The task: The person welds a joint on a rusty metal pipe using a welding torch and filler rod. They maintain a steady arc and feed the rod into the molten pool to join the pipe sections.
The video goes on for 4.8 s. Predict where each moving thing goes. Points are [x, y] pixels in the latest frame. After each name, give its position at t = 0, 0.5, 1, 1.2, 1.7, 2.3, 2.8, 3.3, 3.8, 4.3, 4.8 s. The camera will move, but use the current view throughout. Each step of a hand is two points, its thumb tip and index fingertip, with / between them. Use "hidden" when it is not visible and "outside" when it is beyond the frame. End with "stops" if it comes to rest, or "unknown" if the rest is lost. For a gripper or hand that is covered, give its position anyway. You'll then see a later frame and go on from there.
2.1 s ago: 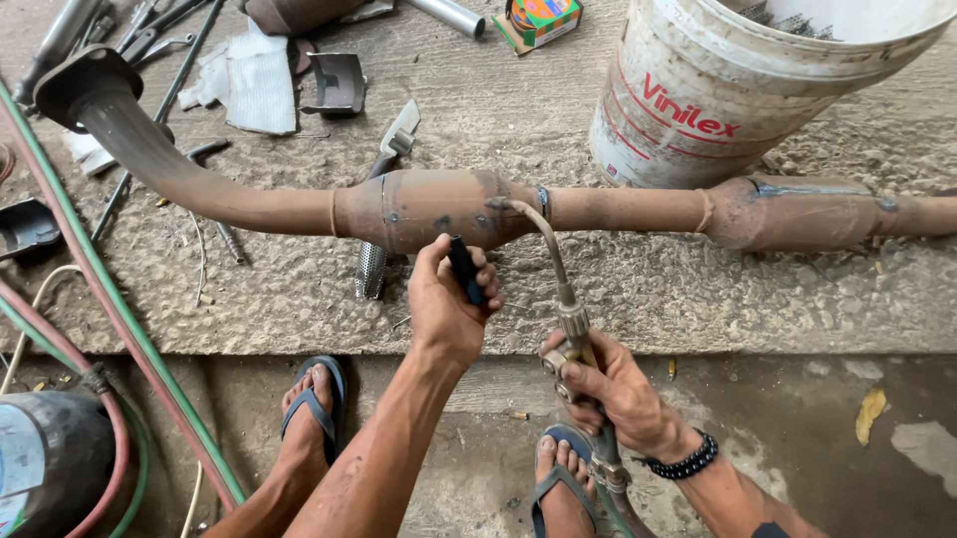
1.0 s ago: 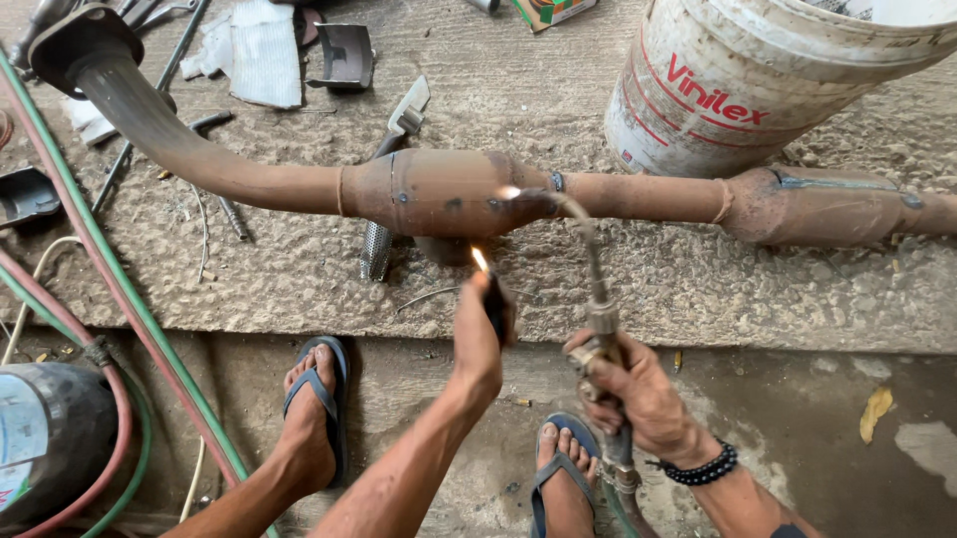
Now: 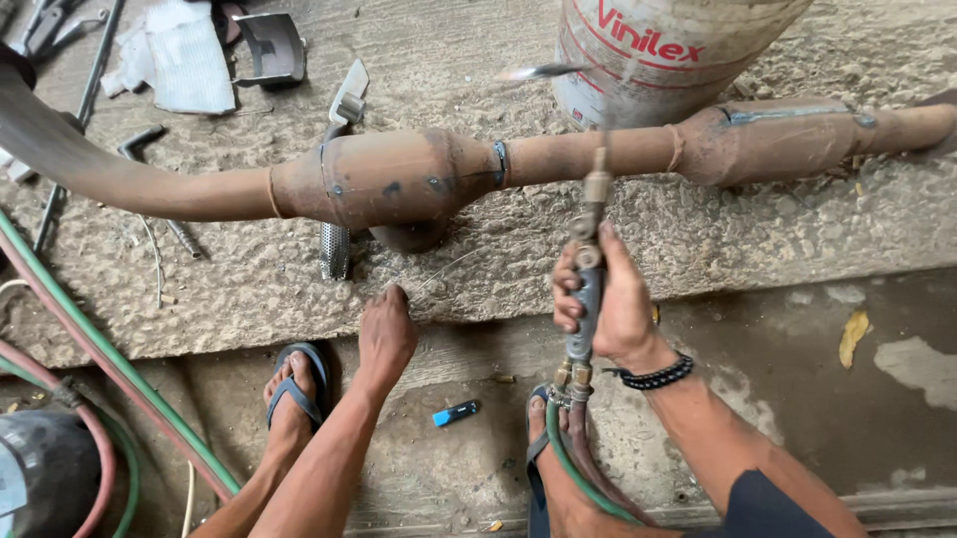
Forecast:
gas welding torch: [594, 202] [580, 246] [579, 255] [575, 259] stops
thin metal filler rod: [453, 263] [485, 206] [484, 208] [482, 216] [482, 215] [465, 227] [463, 225] [476, 222] [479, 219] [480, 218] [488, 212]
left hand: [402, 323]/[402, 312] [421, 288]/[419, 276] [409, 283]/[408, 270] [411, 297]/[410, 280] [402, 293]/[402, 283] [401, 302]/[399, 293] [399, 300]/[398, 291] [402, 298]/[401, 287] stops
right hand: [606, 221]/[573, 259] [584, 269]/[567, 297] [583, 275]/[567, 309] [576, 280]/[564, 315] stops

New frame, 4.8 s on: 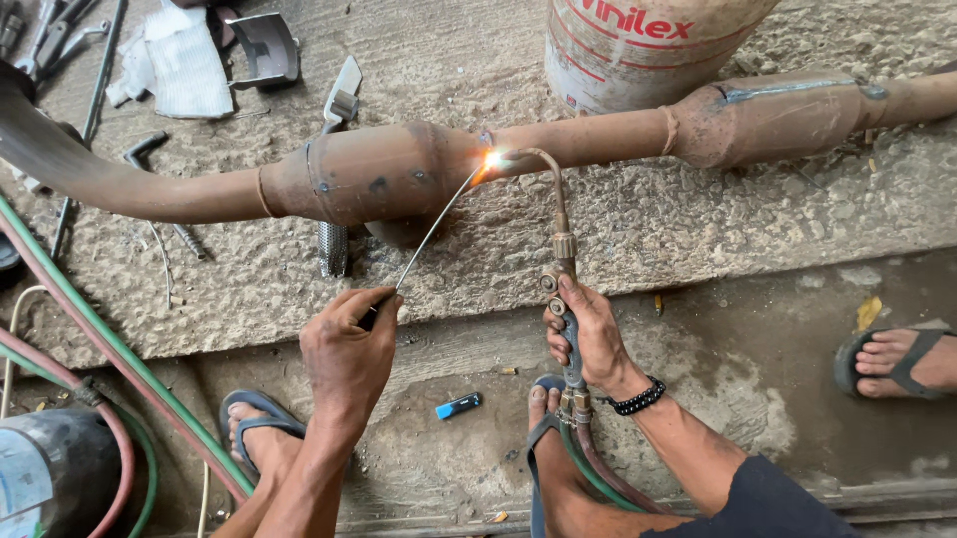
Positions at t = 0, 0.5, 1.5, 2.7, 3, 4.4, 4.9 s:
gas welding torch: [565, 254] [566, 253] [586, 248] [560, 270] stops
thin metal filler rod: [434, 226] [431, 224] [318, 209] [436, 240] stops
left hand: [395, 297]/[396, 289] [394, 297]/[394, 290] [355, 302]/[352, 299] [397, 310]/[398, 303] stops

